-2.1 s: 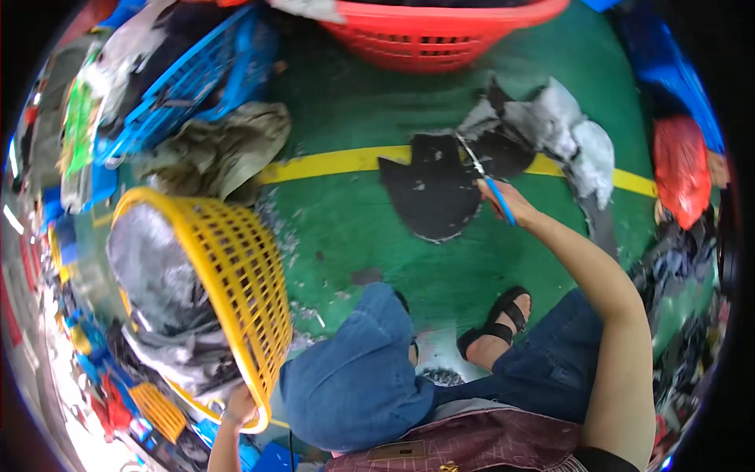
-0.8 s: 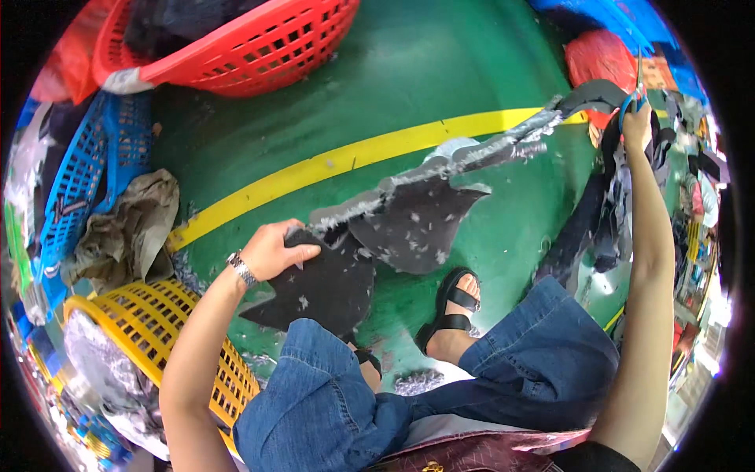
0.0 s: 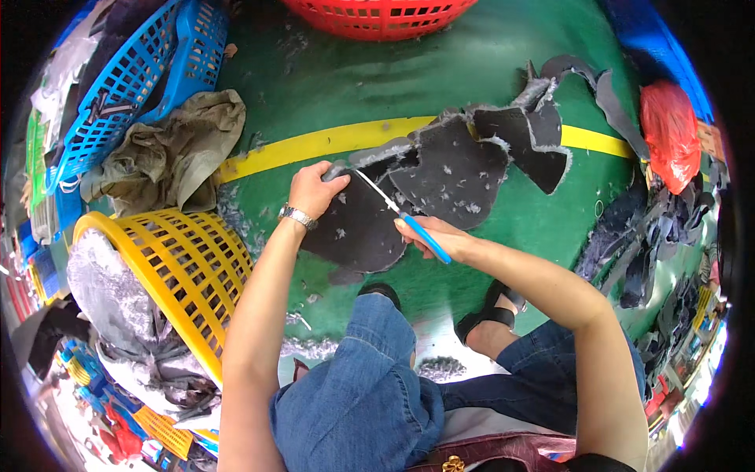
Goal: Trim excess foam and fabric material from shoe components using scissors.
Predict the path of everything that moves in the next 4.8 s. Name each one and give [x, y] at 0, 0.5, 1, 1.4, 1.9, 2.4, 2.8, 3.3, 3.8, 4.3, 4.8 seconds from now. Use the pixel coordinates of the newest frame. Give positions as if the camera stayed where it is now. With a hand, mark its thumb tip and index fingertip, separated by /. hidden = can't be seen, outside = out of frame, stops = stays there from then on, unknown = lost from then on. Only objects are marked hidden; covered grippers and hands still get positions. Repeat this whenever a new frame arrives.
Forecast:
blue-handled scissors: [405, 217] [448, 208] [444, 197] [488, 183] [485, 168] [535, 184] [551, 175] [482, 181] [469, 202] [493, 205] [460, 180]
rounded black pieces with grey fur lining: [419, 189] [399, 207] [409, 200] [412, 214] [433, 185] [436, 205] [478, 175] [422, 182] [412, 196] [306, 191] [408, 92]
left hand: [344, 180]/[329, 179] [358, 243]/[353, 231] [372, 174]/[366, 166] [355, 261]/[364, 248] [429, 146]/[430, 134] [446, 196]/[456, 172] [485, 149]/[484, 137] [412, 162]/[417, 146] [406, 177]/[414, 160] [296, 161]/[287, 147] [454, 132]/[437, 92]
right hand: [395, 222]/[412, 244] [443, 215]/[442, 233] [435, 202]/[445, 225] [483, 184]/[480, 212] [479, 173]/[482, 192] [536, 189]/[521, 212] [549, 179]/[547, 204] [475, 192]/[484, 194] [463, 209]/[470, 235] [487, 207]/[489, 234] [449, 182]/[465, 202]

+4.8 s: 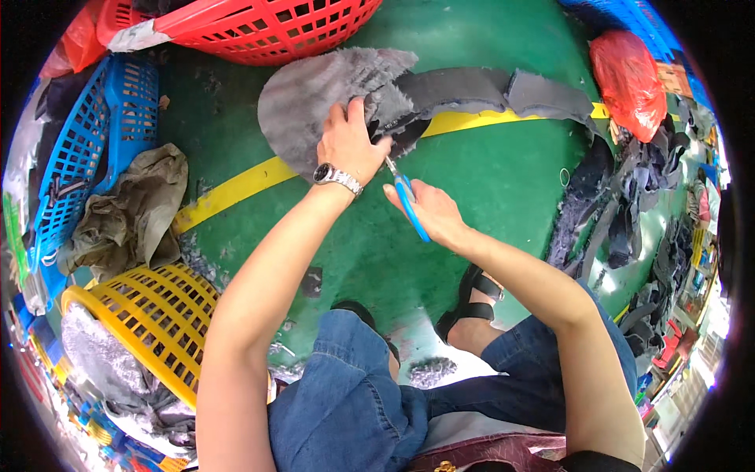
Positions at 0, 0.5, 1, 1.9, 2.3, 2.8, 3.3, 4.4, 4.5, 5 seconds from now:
blue-handled scissors: [400, 184] [432, 200] [436, 171] [434, 157] [513, 149] [575, 268] [623, 191] [460, 183] [460, 190] [493, 208]
rounded black pieces with grey fur lining: [330, 106] [359, 184] [331, 194] [219, 427] [193, 436] hidden hidden hidden hidden hidden
bunch of grey strips with navy fur lining: [546, 94] [546, 94] [546, 94] [546, 94] [546, 94] [556, 93] [541, 115] [520, 104] [526, 106] [589, 112]
left hand: [383, 136]/[356, 100] [339, 156]/[328, 142] [314, 166]/[305, 155] [255, 427]/[250, 429] [234, 471]/[224, 458] [418, 138]/[391, 116] [398, 173]/[414, 149] [388, 162]/[367, 154] [387, 161]/[366, 154] [469, 109]/[473, 93]
right hand: [385, 191]/[412, 204] [429, 203]/[422, 230] [437, 170]/[434, 208] [426, 152]/[435, 181] [509, 151]/[508, 173] [560, 268]/[575, 272] [617, 198]/[625, 197] [465, 189]/[465, 207] [465, 196]/[463, 212] [493, 224]/[483, 227]

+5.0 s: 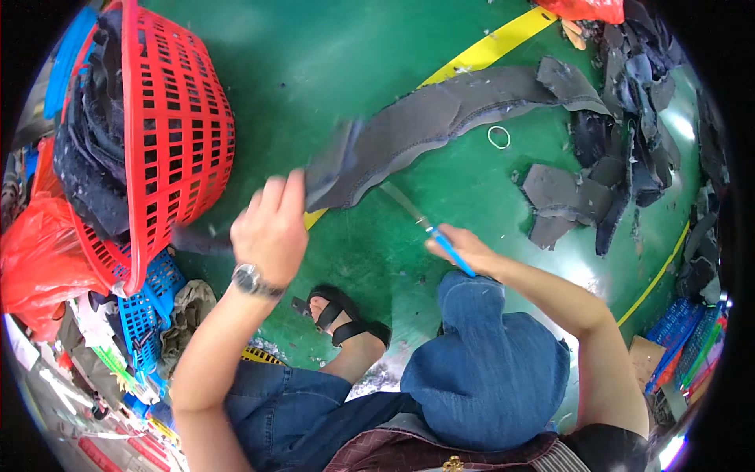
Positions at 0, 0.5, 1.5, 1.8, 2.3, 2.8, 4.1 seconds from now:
blue-handled scissors: [432, 230] [445, 176] [460, 217] [479, 224] [425, 214] [512, 240] [363, 224]
bunch of grey strips with navy fur lining: [383, 142] [412, 116] [479, 107] [414, 138] [357, 163] [333, 165] [239, 249]
left hand: [303, 203]/[299, 182] [378, 155]/[379, 130] [468, 128]/[474, 95] [376, 163]/[380, 135] [322, 195]/[325, 168] [270, 202]/[287, 171] [279, 266]/[279, 257]
right hand: [423, 258]/[435, 247] [448, 178]/[429, 197] [461, 217]/[468, 226] [479, 231]/[470, 238] [420, 230]/[433, 229] [507, 246]/[497, 255] [360, 245]/[389, 223]

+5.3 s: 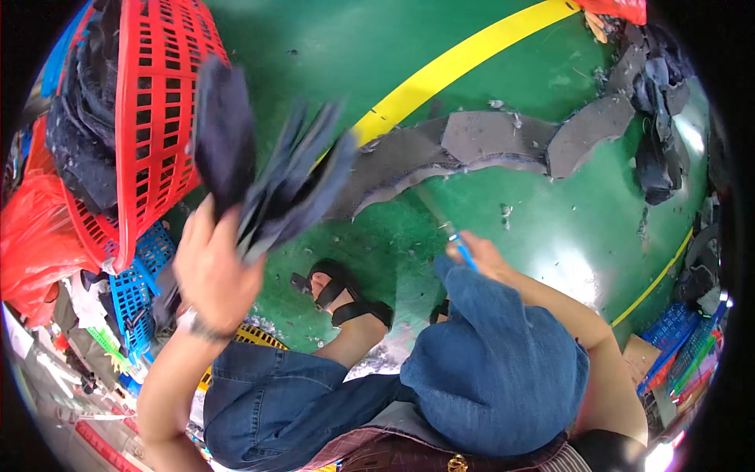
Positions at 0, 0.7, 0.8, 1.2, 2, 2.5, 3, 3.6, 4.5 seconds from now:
blue-handled scissors: [453, 236] [447, 204] [438, 202] [459, 207] [452, 195] [551, 130] [458, 215] [421, 191] [507, 201]
bunch of grey strips with navy fur lining: [260, 189] [373, 152] [364, 157] [369, 159] [36, 171] [82, 99] stops
bunch of grey strips with navy fur lining: [566, 142] [566, 142] [566, 142] [566, 142] [566, 142] [509, 66] [414, 138] [374, 178] [428, 122]
left hand: [257, 245]/[245, 205] [382, 169]/[363, 139] [373, 172]/[352, 144] [357, 179]/[340, 162] [25, 189]/[37, 175] [447, 104]/[464, 66] [364, 143]/[345, 140] [324, 195]/[303, 192] [399, 137]/[398, 126]
right hand: [448, 250]/[455, 246] [440, 214]/[443, 224] [432, 215]/[442, 222] [444, 226]/[464, 225] [445, 212]/[458, 206] [554, 129]/[535, 141] [454, 219]/[455, 221] [426, 209]/[439, 213] [506, 211]/[493, 220]

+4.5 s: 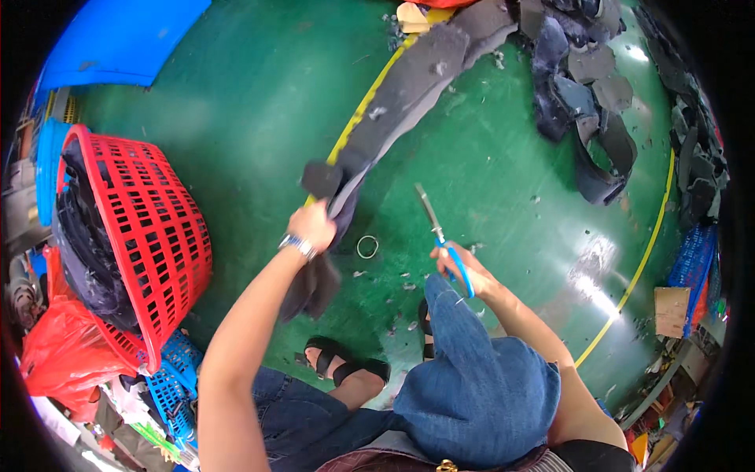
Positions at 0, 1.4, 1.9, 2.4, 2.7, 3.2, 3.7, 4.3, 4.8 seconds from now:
blue-handled scissors: [441, 241] [394, 285] [428, 272] [413, 278] [399, 280] [402, 284] [420, 264] [413, 268] [413, 281]
bunch of grey strips with navy fur lining: [336, 206] [320, 283] [381, 189] [330, 263] [326, 271] [328, 288] [377, 184] [325, 252] [313, 266]
left hand: [329, 221]/[328, 210] [296, 302]/[294, 291] [402, 190]/[398, 154] [318, 281]/[311, 248] [317, 291]/[309, 259] [320, 299]/[309, 268] [402, 187]/[395, 144] [321, 263]/[309, 231] [313, 277]/[300, 246]
right hand: [438, 252]/[438, 261] [396, 301]/[410, 305] [426, 272]/[440, 284] [412, 288]/[416, 301] [399, 291]/[407, 305] [399, 295]/[407, 308] [412, 270]/[423, 277] [412, 277]/[415, 294] [417, 289]/[417, 303]

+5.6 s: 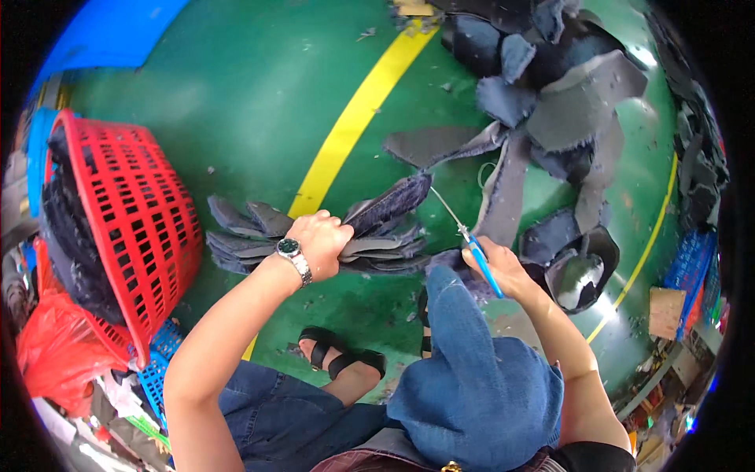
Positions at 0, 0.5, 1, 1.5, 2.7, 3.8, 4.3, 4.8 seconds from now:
blue-handled scissors: [468, 238] [452, 237] [491, 267] [564, 102] [338, 291] [462, 248] [427, 77] [427, 88]
bunch of grey strips with navy fur lining: [324, 240] [290, 287] [64, 209] [70, 253] stops
chain of navy fur-lined strips: [439, 144] [439, 144] [439, 144] [439, 144] [236, 329] [329, 306] [329, 232] [274, 293]
left hand: [331, 251]/[336, 243] [235, 338]/[226, 300] [82, 217]/[59, 222] [413, 157]/[411, 115] [231, 325]/[225, 323] [338, 275]/[344, 270] [307, 248]/[308, 244] [265, 314]/[261, 309]
right hand: [465, 253]/[477, 252] [441, 253]/[454, 247] [472, 268]/[487, 267] [527, 116]/[570, 114] [339, 311]/[354, 297] [451, 263]/[464, 253] [418, 98]/[443, 88] [413, 110]/[409, 101]

